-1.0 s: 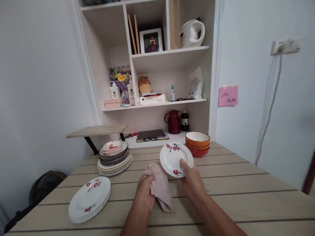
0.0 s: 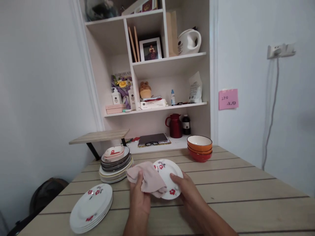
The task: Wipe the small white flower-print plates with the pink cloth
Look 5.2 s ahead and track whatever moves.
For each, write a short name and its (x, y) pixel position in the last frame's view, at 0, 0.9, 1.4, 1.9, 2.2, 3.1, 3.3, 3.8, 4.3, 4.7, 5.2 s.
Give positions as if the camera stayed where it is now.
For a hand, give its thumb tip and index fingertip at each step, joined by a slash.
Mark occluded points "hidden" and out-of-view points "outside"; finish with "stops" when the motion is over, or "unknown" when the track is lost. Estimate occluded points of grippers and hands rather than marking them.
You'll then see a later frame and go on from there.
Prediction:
small white flower-print plate: (168, 178) (171, 171) (167, 174) (168, 175) (169, 178) (168, 172) (170, 171) (163, 176) (173, 185) (172, 179) (167, 180)
pink cloth: (148, 178) (155, 180) (157, 180) (160, 180) (162, 181) (160, 177) (163, 181) (155, 180) (166, 183) (163, 178) (159, 178)
left hand: (144, 171)/(138, 166) (154, 170)/(156, 165) (161, 174)/(157, 168) (162, 182)/(162, 174) (163, 182)/(165, 176) (162, 173)/(160, 168) (164, 174)/(163, 170) (157, 174)/(156, 172) (169, 181)/(166, 177) (165, 174)/(164, 171) (161, 174)/(162, 172)
right hand: (169, 175)/(168, 169) (176, 167)/(176, 162) (172, 169)/(169, 162) (172, 175)/(167, 169) (171, 177)/(167, 179) (173, 168)/(172, 162) (174, 168)/(174, 163) (167, 181)/(161, 167) (172, 174)/(173, 174) (174, 167)/(172, 166) (169, 172)/(169, 165)

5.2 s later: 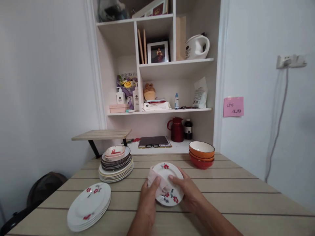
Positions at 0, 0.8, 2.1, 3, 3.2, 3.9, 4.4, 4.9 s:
small white flower-print plate: (167, 184) (172, 193) (172, 177) (176, 192) (177, 192) (175, 196) (171, 193) (174, 181)
pink cloth: (159, 182) (163, 185) (164, 184) (164, 186) (165, 186) (165, 187) (160, 186) (164, 186)
left hand: (162, 177)/(162, 175) (166, 181)/(166, 178) (165, 178)/(166, 175) (168, 182)/(163, 175) unknown
right hand: (170, 176)/(170, 169) (171, 179)/(171, 178) (178, 168)/(177, 165) (174, 179)/(173, 176) (174, 178)/(173, 176) (171, 180)/(172, 179) (171, 178)/(171, 177) (179, 171)/(182, 168)

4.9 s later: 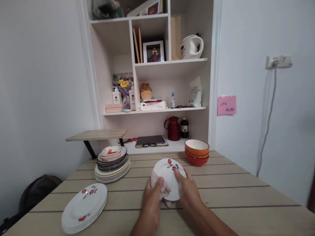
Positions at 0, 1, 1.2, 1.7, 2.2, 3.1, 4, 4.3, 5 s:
small white flower-print plate: (170, 179) (166, 187) (165, 182) (166, 178) (165, 181) (165, 187) (161, 181) (166, 190) (169, 188)
pink cloth: (159, 184) (155, 182) (155, 182) (157, 182) (152, 183) (156, 181) (149, 182) (155, 183) (159, 180)
left hand: (163, 177)/(164, 178) (162, 177)/(158, 173) (161, 175)/(156, 173) (161, 176)/(158, 174) (158, 175)/(156, 173) (163, 178)/(158, 175) (155, 174)/(153, 174) (163, 178)/(159, 180) (163, 180)/(159, 171)
right hand: (174, 169)/(177, 166) (167, 176)/(167, 173) (169, 172)/(170, 169) (170, 172)/(173, 166) (171, 176)/(168, 168) (168, 178)/(164, 166) (166, 178)/(165, 171) (167, 179)/(167, 175) (170, 176)/(169, 171)

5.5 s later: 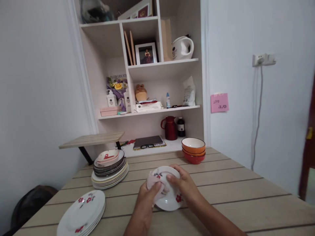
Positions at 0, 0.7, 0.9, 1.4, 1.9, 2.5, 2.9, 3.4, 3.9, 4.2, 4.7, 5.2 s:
small white flower-print plate: (167, 188) (165, 179) (163, 181) (171, 194) (168, 193) (165, 185) (166, 184) (166, 189) (165, 190) (166, 190) (164, 185) (161, 181)
pink cloth: (157, 186) (155, 182) (153, 182) (161, 186) (158, 184) (154, 178) (156, 176) (155, 182) (157, 186) (157, 185) (154, 182) (152, 183)
left hand: (162, 182)/(163, 180) (159, 178)/(161, 175) (158, 178)/(158, 175) (168, 185)/(167, 183) (164, 181)/(164, 179) (158, 177)/(159, 174) (158, 177)/(154, 174) (157, 181)/(152, 172) (159, 180)/(153, 184) (161, 180)/(158, 179) (159, 177)/(157, 173) (156, 177)/(156, 176)
right hand: (167, 176)/(168, 173) (171, 170)/(172, 165) (167, 174)/(167, 166) (168, 179)/(167, 173) (165, 178)/(165, 176) (169, 171)/(170, 167) (167, 174)/(166, 171) (166, 177)/(164, 172) (167, 180)/(164, 176) (167, 180)/(167, 178) (168, 174)/(167, 171) (166, 174)/(165, 168)

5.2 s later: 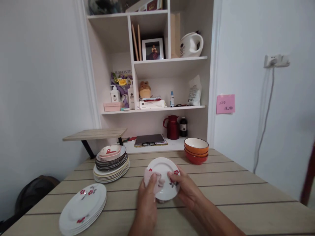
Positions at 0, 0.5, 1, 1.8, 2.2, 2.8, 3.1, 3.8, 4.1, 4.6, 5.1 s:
small white flower-print plate: (163, 179) (164, 182) (164, 181) (165, 176) (164, 176) (169, 176) (167, 177) (166, 174) (163, 178) (167, 180) (169, 181)
pink cloth: (153, 180) (157, 179) (161, 181) (155, 175) (155, 176) (161, 180) (160, 180) (157, 176) (153, 177) (161, 181) (161, 179)
left hand: (158, 174)/(157, 173) (161, 177)/(159, 172) (163, 181)/(163, 174) (158, 172)/(156, 170) (157, 173)/(156, 171) (163, 182)/(163, 174) (162, 181)/(161, 173) (161, 174)/(156, 169) (157, 175)/(155, 174) (166, 181)/(163, 175) (161, 179)/(155, 166)
right hand: (168, 172)/(167, 166) (170, 172)/(168, 171) (169, 177)/(166, 177) (172, 168)/(171, 165) (170, 169)/(171, 165) (168, 177)/(169, 177) (170, 176)/(168, 178) (173, 167)/(170, 162) (169, 173)/(166, 166) (169, 178)/(168, 174) (170, 176)/(168, 178)

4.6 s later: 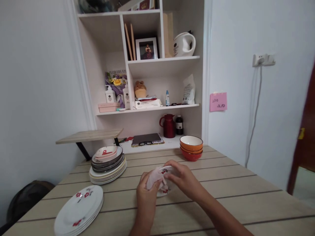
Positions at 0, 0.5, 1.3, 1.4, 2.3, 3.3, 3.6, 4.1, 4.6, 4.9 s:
small white flower-print plate: (162, 178) (164, 179) (161, 182) (161, 181) (160, 178) (163, 183) (162, 183) (162, 181) (163, 179) (166, 171)
pink cloth: (157, 180) (157, 177) (155, 181) (154, 180) (150, 181) (155, 180) (155, 180) (154, 177) (154, 180) (156, 181)
left hand: (162, 179)/(159, 174) (157, 177)/(151, 165) (159, 174)/(157, 173) (158, 173)/(156, 172) (154, 173)/(153, 173) (160, 175)/(156, 172) (159, 175)/(155, 171) (158, 173)/(153, 169) (158, 173)/(155, 173) (159, 174)/(157, 173)
right hand: (165, 176)/(164, 172) (166, 174)/(164, 176) (165, 172)/(164, 171) (165, 171)/(165, 170) (164, 171)/(164, 165) (165, 173)/(163, 174) (165, 172)/(163, 172) (166, 171)/(165, 168) (167, 168)/(166, 167) (172, 162)/(173, 161)

